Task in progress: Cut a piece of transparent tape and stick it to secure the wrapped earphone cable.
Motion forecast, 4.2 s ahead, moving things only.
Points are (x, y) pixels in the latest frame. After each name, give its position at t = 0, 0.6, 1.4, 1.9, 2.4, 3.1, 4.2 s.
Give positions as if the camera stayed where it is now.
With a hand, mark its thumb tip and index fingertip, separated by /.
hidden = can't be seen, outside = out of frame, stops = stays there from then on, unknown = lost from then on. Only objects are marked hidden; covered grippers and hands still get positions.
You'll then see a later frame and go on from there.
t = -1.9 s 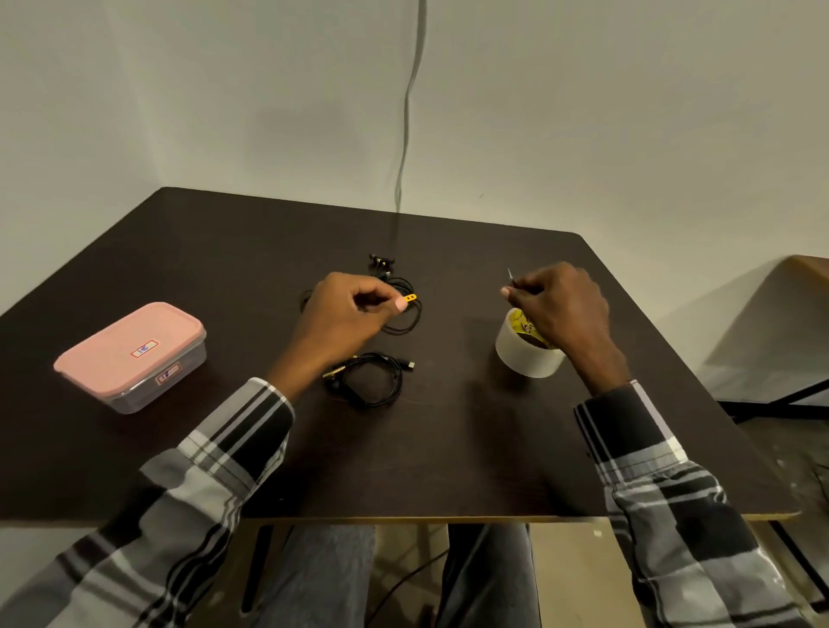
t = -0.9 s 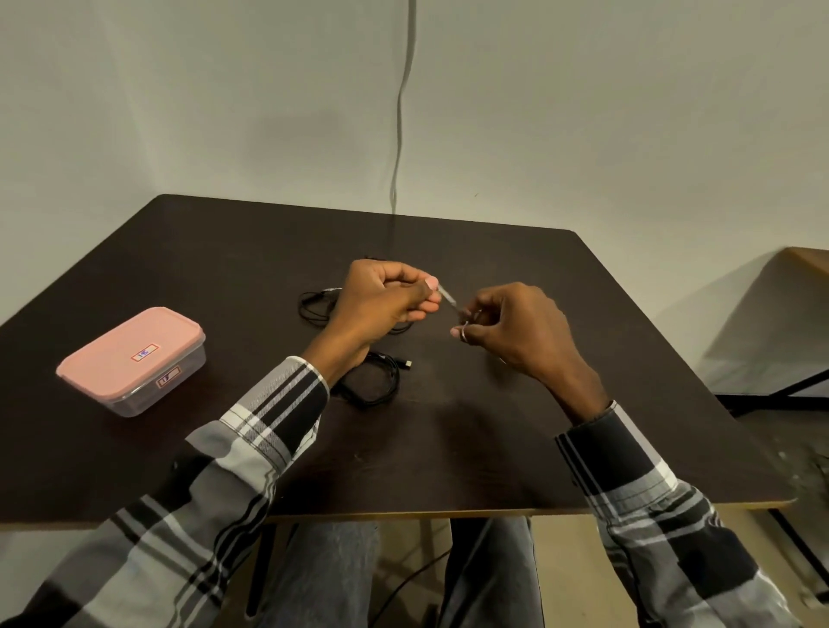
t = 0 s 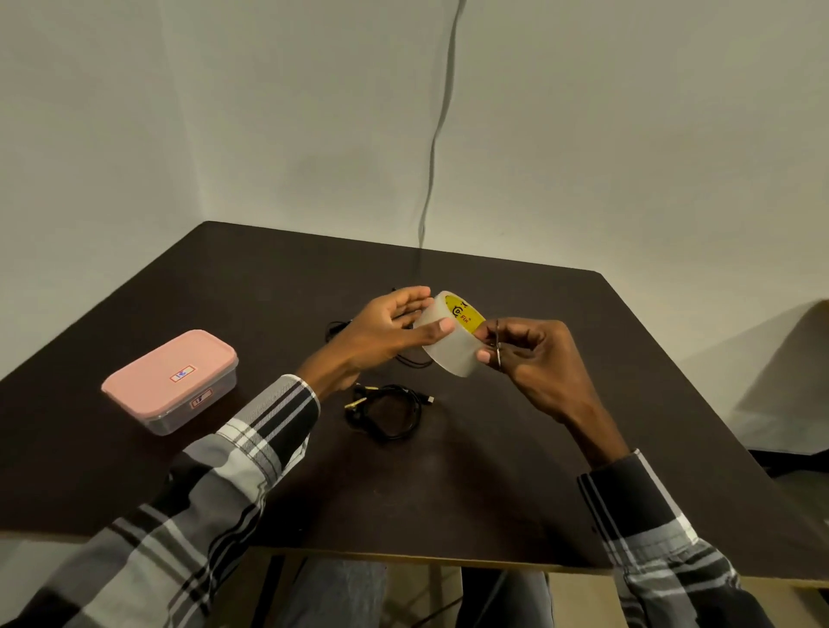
small metal scissors: (497, 346) (493, 350) (496, 354) (502, 336) (525, 335) (521, 336) (537, 333)
roll of transparent tape: (455, 333) (445, 335) (444, 339) (469, 355) (480, 361) (486, 373) (481, 374)
left hand: (448, 326)/(430, 290) (444, 321)/(432, 297) (416, 308)/(423, 305) (422, 300)/(429, 304) (459, 292)/(458, 289) (493, 286)/(496, 284) (517, 300)/(509, 294)
right hand: (480, 351)/(472, 337) (474, 357)/(468, 341) (476, 359)/(470, 340) (483, 349)/(479, 345) (500, 347)/(499, 338) (496, 348)/(504, 357) (532, 359)/(551, 344)

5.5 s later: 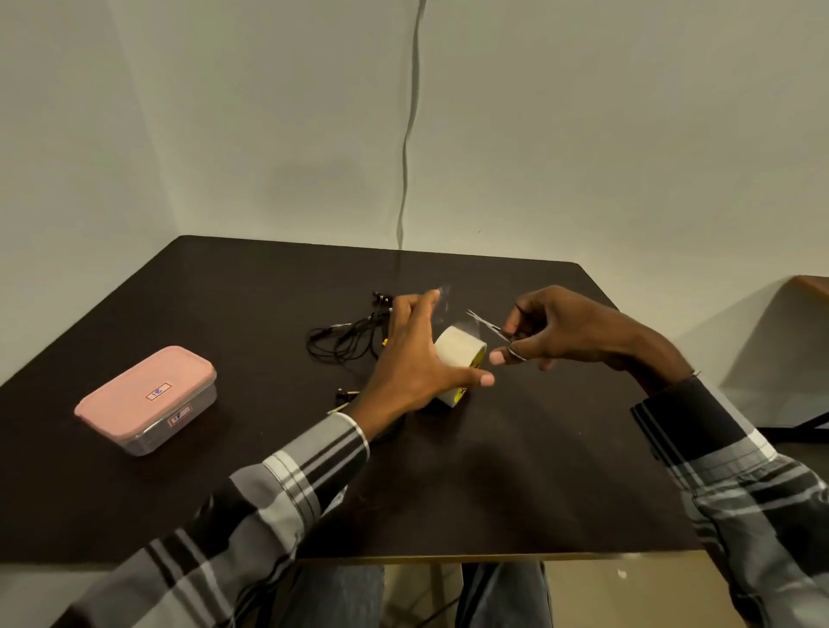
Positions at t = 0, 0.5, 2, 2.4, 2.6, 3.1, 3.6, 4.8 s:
small metal scissors: (495, 330) (516, 333) (513, 349) (518, 349) (519, 350) (514, 362) (508, 380) (508, 380)
roll of transparent tape: (459, 360) (474, 360) (517, 395) stops
piece of transparent tape: hidden (439, 275) (457, 333) (459, 337) (451, 338) (408, 324) (380, 369) (381, 380)
coiled black earphone cable: (347, 399) (347, 399) (347, 399) (347, 399) (347, 399) (347, 399) (347, 399) (358, 428)
left hand: (491, 376)/(442, 290) (476, 366)/(441, 270) (495, 353)/(454, 324) (444, 334)/(455, 328) (441, 348)/(443, 331) (399, 342)/(402, 321) (365, 360)/(374, 354) (368, 387)/(368, 381)
right hand: (492, 357)/(507, 343) (514, 361)/(529, 342) (514, 371)/(523, 363) (519, 367)/(526, 353) (522, 369)/(529, 354) (409, 321)/(428, 328) (392, 371)/(409, 347) (380, 390)/(402, 377)

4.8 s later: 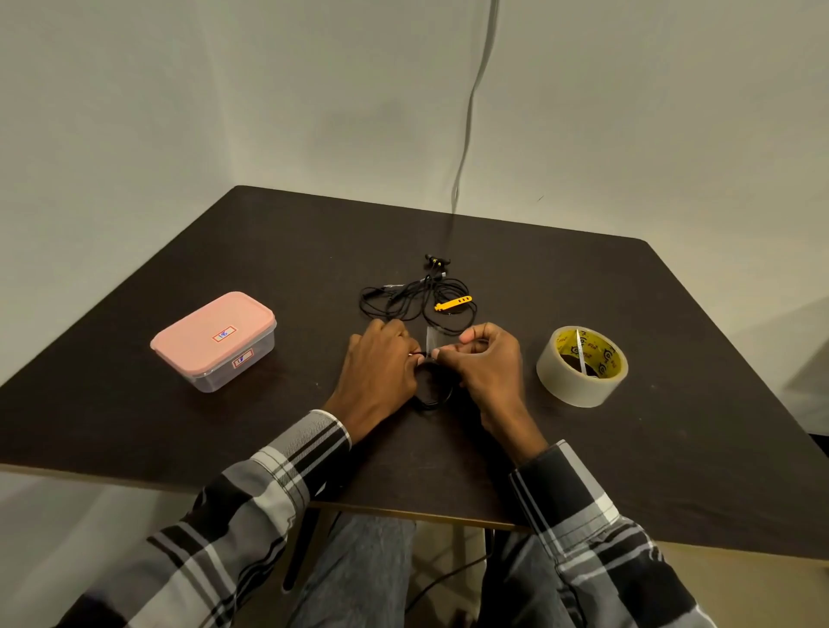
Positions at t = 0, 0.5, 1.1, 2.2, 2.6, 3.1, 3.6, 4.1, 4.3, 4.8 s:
piece of transparent tape: (434, 343) (438, 329) (453, 316) (442, 313) (449, 318) (454, 317) (450, 322) (452, 337) (452, 337) (458, 324)
coiled black earphone cable: (430, 386) (431, 376) (452, 358) (449, 351) (453, 352) (454, 348) (456, 349) (457, 361) (459, 359) (464, 356)
left hand: (421, 349)/(419, 343) (422, 338)/(421, 347) (450, 314)/(450, 322) (445, 318)/(432, 291) (443, 317)/(444, 298) (451, 317)/(451, 300) (445, 316)/(442, 320) (445, 328)/(447, 348) (450, 330)/(453, 346) (450, 320)/(464, 317)
right hand: (433, 353)/(457, 342) (430, 336)/(457, 321) (446, 314)/(473, 293) (453, 317)/(445, 299) (446, 333)/(445, 302) (461, 320)/(458, 300) (455, 329)/(452, 317) (459, 359)/(437, 317) (454, 348)/(447, 319) (469, 317)/(459, 315)

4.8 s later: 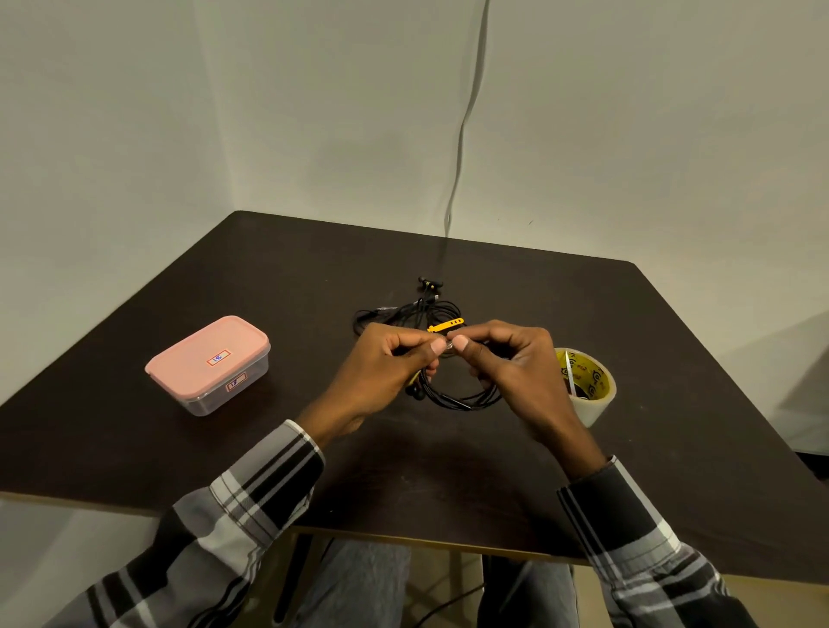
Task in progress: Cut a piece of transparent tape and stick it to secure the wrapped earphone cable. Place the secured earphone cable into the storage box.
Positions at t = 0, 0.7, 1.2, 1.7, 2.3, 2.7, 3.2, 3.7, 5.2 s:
piece of transparent tape: (448, 347) (446, 346) (443, 350) (428, 374) (423, 388) (417, 387) hidden hidden (415, 385)
coiled black earphone cable: (455, 378) (448, 378) (447, 382) (427, 400) (425, 410) stops
clear plastic storage box: (219, 385) (219, 385) (219, 385) (219, 385) (219, 385) (219, 385) (216, 384) (258, 386) (205, 379)
pink box lid: (207, 356) (207, 356) (207, 356) (207, 356) (207, 356) (207, 356) (220, 354) (266, 355) (231, 332)
left hand: (440, 343)/(454, 340) (436, 336)/(444, 349) (439, 351)/(444, 333) (412, 370)/(412, 371) (408, 379)/(410, 379) (326, 325)/(324, 324) (246, 379)/(206, 344) (274, 398)/(237, 322) (367, 374)/(362, 371)
right hand: (459, 340)/(450, 338) (459, 345)/(456, 329) (453, 351)/(444, 346) (447, 376)/(448, 380) (437, 375)/(444, 385) (367, 320)/(369, 327) (255, 365)/(246, 329) (303, 374)/(287, 337) (432, 386)/(439, 381)

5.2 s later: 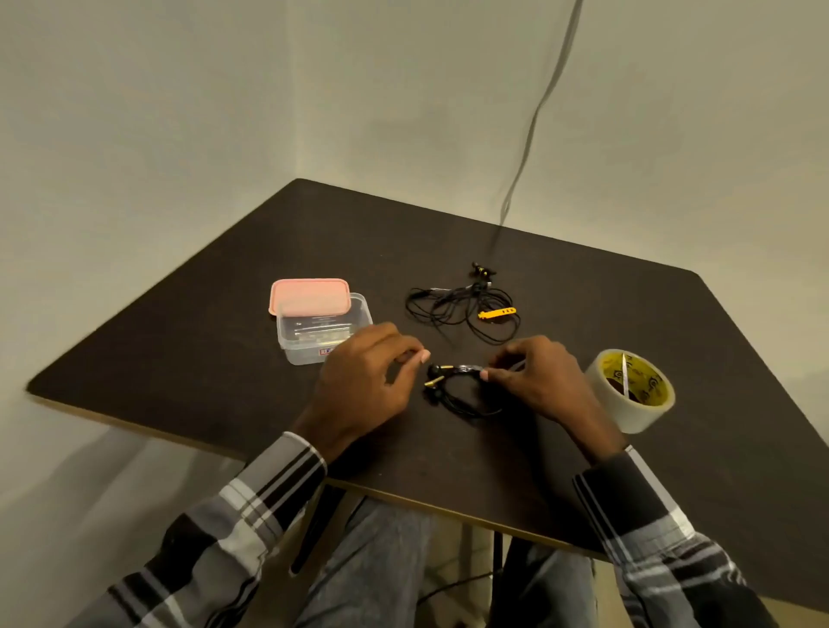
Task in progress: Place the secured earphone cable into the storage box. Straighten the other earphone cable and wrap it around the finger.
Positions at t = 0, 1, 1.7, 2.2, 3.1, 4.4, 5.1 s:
piece of transparent tape: (466, 369) (368, 254) (321, 292) (323, 304) hidden hidden hidden
coiled black earphone cable: (466, 391) (368, 289) (320, 309) (309, 314) stops
black earphones with yellow tie: (466, 307) (466, 307) (466, 307) (466, 307) (461, 300) (578, 312) (567, 317)
left hand: (423, 351)/(418, 347) (343, 267)/(344, 274) (318, 297)/(305, 294) (314, 303)/(311, 298) (398, 307)/(390, 308) (428, 279)/(427, 286) (468, 261)/(469, 273)
right hand: (480, 373)/(487, 369) (394, 260)/(390, 253) (354, 296)/(346, 285) (351, 315)/(339, 303) (483, 330)/(483, 319) (693, 180)/(695, 163) (624, 229)/(619, 221)

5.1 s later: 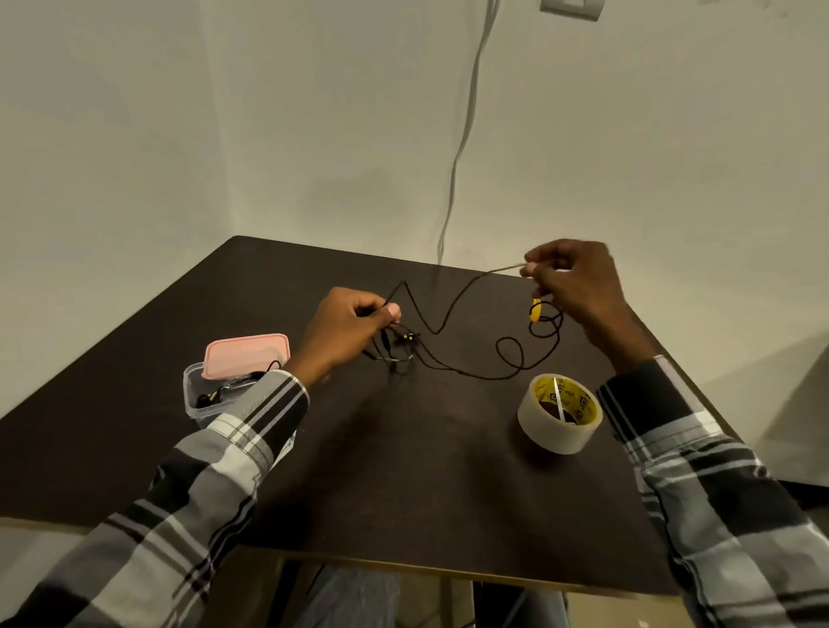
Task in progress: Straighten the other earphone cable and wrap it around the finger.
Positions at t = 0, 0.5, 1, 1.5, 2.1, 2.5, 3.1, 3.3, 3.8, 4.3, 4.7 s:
black earphones with yellow tie: (473, 356) (441, 367) (462, 391) (459, 405) (454, 408) (393, 402) (366, 407) (370, 412) (364, 374) (380, 370) (383, 371)
left hand: (396, 306)/(399, 317) (432, 287)/(432, 291) (421, 282)/(423, 284) (422, 319)/(426, 325) (474, 299)/(476, 296) (369, 232)/(395, 274) (332, 234)/(349, 270) (395, 258)/(400, 291) (383, 267)/(383, 291) (447, 284)/(441, 300) (452, 287)/(450, 297)
right hand: (531, 264)/(527, 258) (446, 271)/(447, 274) (534, 142)/(522, 171) (499, 204)/(487, 218) (461, 266)/(444, 260) (483, 283)/(488, 293) (498, 290)/(497, 298) (474, 289)/(472, 264) (557, 228)/(543, 234) (456, 293)/(445, 215) (432, 314)/(419, 272)

